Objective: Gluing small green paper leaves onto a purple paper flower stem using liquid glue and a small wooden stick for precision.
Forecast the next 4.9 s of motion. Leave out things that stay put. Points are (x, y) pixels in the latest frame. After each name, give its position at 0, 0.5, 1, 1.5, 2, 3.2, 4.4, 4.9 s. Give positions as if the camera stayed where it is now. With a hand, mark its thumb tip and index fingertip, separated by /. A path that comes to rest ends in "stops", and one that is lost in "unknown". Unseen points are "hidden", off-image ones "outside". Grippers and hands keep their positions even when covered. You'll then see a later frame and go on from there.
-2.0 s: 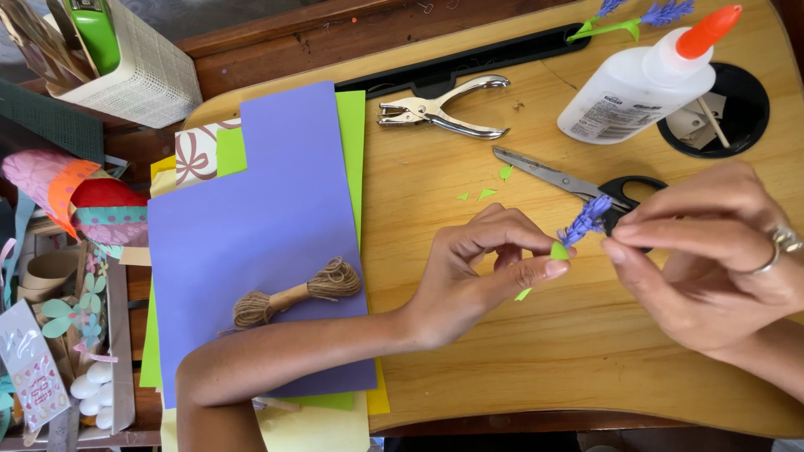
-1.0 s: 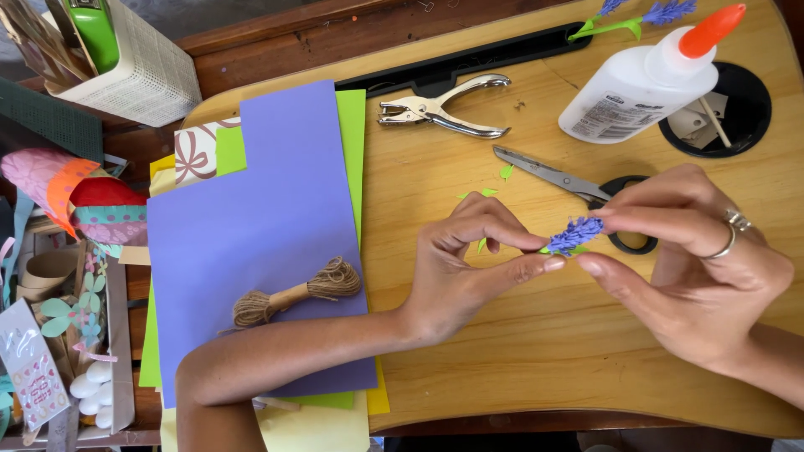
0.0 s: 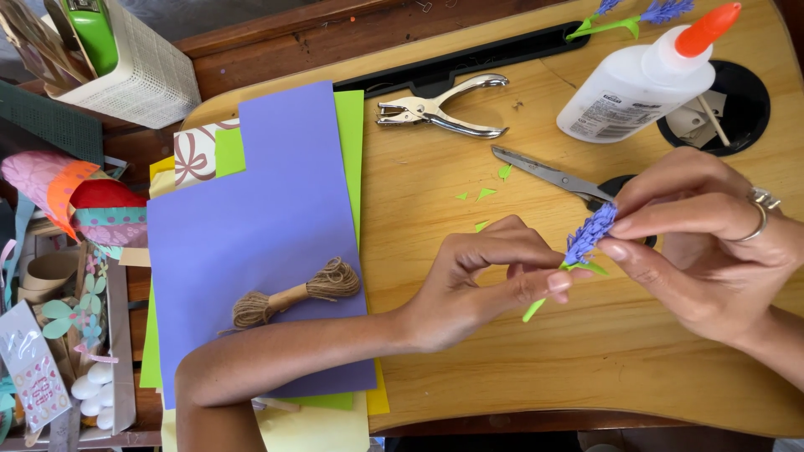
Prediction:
left hand: (564, 286)/(580, 274) (557, 269)/(551, 259) (558, 276)/(556, 257) (557, 269)/(561, 254) (560, 283)/(561, 267) (559, 283)/(556, 265) (558, 279)/(566, 268) (555, 278)/(563, 265)
right hand: (602, 240)/(624, 229) (628, 249)/(621, 211) (612, 246)/(607, 207) (618, 229)/(650, 207) (604, 238)/(627, 234) (617, 239)/(643, 234) (603, 233)/(615, 228) (583, 242)/(612, 236)

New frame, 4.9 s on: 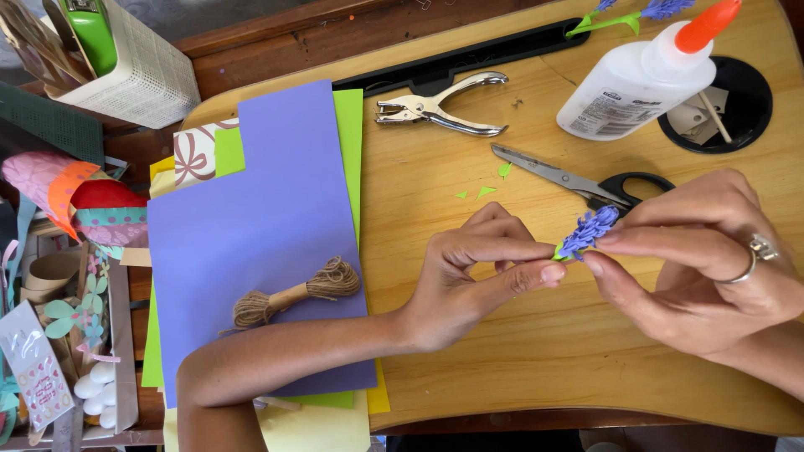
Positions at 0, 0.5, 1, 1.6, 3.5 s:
purple paper flower with green stem: (579, 240) (576, 238) (580, 245) (539, 183) (219, 252)
left hand: (555, 277)/(563, 264) (549, 269)/(572, 264) (554, 275)/(566, 274) (516, 219)/(536, 206) (230, 271)/(253, 270)
right hand: (583, 241)/(611, 234) (637, 268)/(630, 253) (639, 262)/(623, 243) (680, 187)/(658, 157) (121, 11)/(122, 29)

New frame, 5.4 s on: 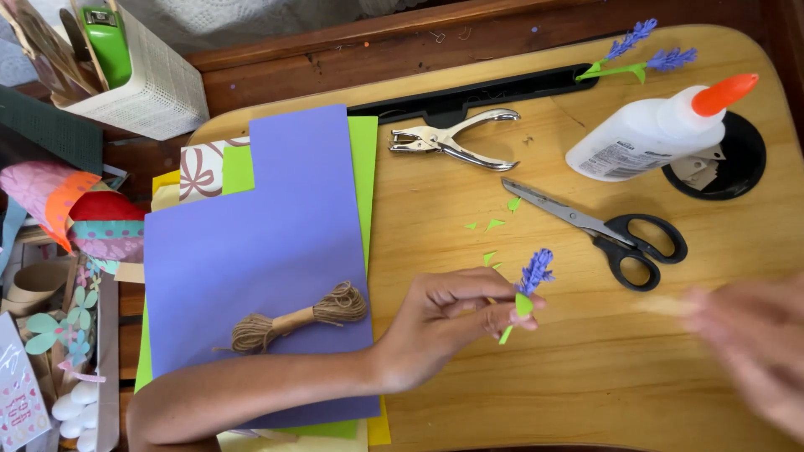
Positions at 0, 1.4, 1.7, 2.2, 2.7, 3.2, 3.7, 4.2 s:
purple paper flower with green stem: (529, 285) (524, 298) stops
small pointed wooden stick: (672, 306) (572, 313) (573, 334) (576, 313) (577, 314) (571, 311) (560, 317) (577, 310)
left hand: (517, 316)/(532, 308) (514, 326)/(541, 313) (511, 324)/(534, 321) (508, 324)/(536, 312) (508, 327)/(535, 311) (506, 324)/(531, 310) (508, 324)/(527, 324) (506, 323)/(522, 307)
right hand: (712, 336)/(685, 296) (629, 321)/(590, 305) (642, 354)/(597, 325) (624, 322)/(595, 304) (632, 309)/(599, 301) (616, 321)/(585, 304) (607, 325)/(580, 309) (631, 316)/(593, 300)

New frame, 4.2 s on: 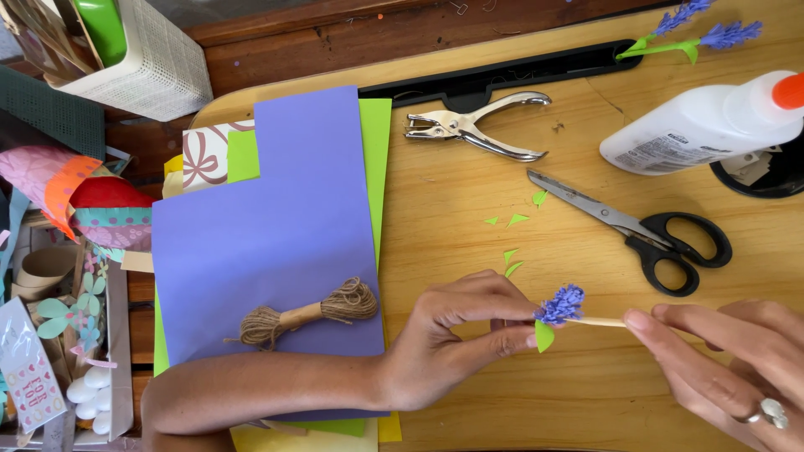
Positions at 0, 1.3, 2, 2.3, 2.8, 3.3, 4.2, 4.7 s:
small pointed wooden stick: (612, 323) (639, 310) (637, 309) (631, 309) (632, 312) (628, 318) (641, 321) (640, 326)
left hand: (534, 338)/(553, 321) (539, 339)/(573, 331) (537, 333)/(563, 327) (533, 332)/(559, 336) (535, 332)/(562, 331) (541, 345)/(551, 332) stops
right hand: (674, 331)/(634, 315) (697, 355)/(656, 305) (687, 328)/(665, 307) (684, 320)/(662, 299) (681, 326)/(661, 302) (673, 319)/(656, 305) (690, 334)/(684, 322) (695, 332)/(680, 324)

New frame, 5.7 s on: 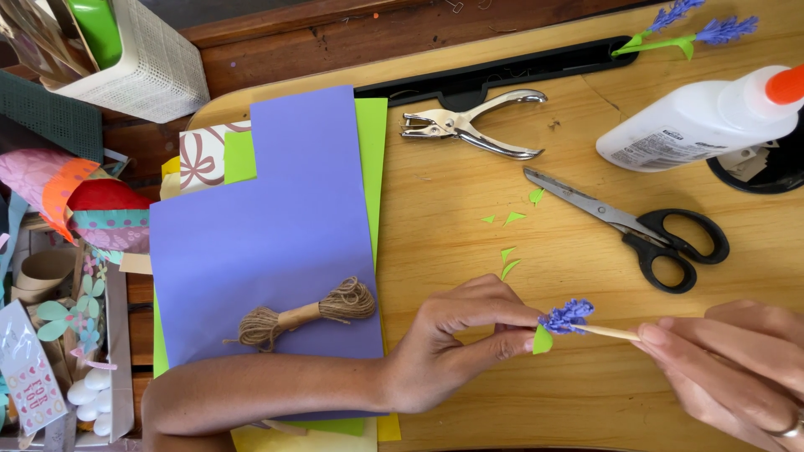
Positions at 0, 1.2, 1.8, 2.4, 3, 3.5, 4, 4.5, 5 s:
small pointed wooden stick: (618, 333) (631, 313) (632, 317) (631, 321) (627, 330) (645, 324) (632, 331) (633, 313) (628, 315)
right hand: (660, 330)/(655, 329) (673, 316)/(666, 304) (673, 318)/(668, 308) (672, 320)/(660, 312) (676, 316)/(659, 320) (677, 317)/(685, 313) (695, 341)/(661, 326) (680, 325)/(659, 305) (678, 313)/(656, 306)

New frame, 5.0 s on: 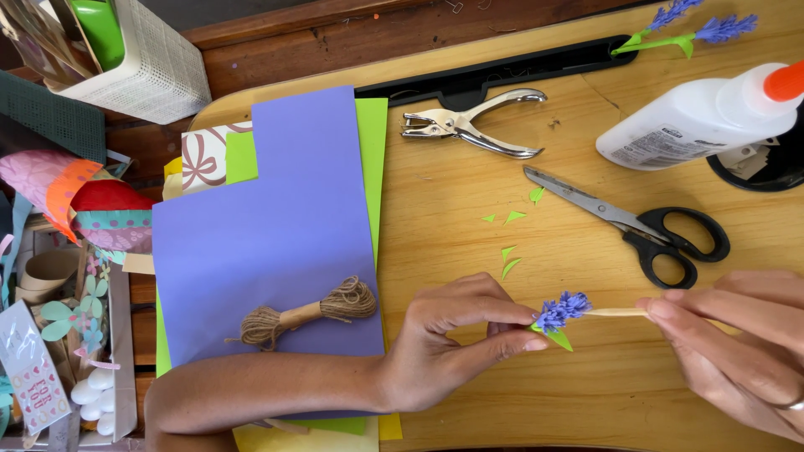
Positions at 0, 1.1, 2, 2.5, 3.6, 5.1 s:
left hand: (538, 346)/(541, 319) (541, 352)/(543, 327) (534, 340)/(533, 316) (540, 349)/(536, 324) (541, 354)/(523, 326) (541, 360)/(534, 336)
right hand: (676, 310)/(654, 302) (661, 315)/(642, 313) (669, 306)/(664, 330) (673, 324)/(644, 324) (671, 328)/(644, 331) (663, 300)/(647, 317)

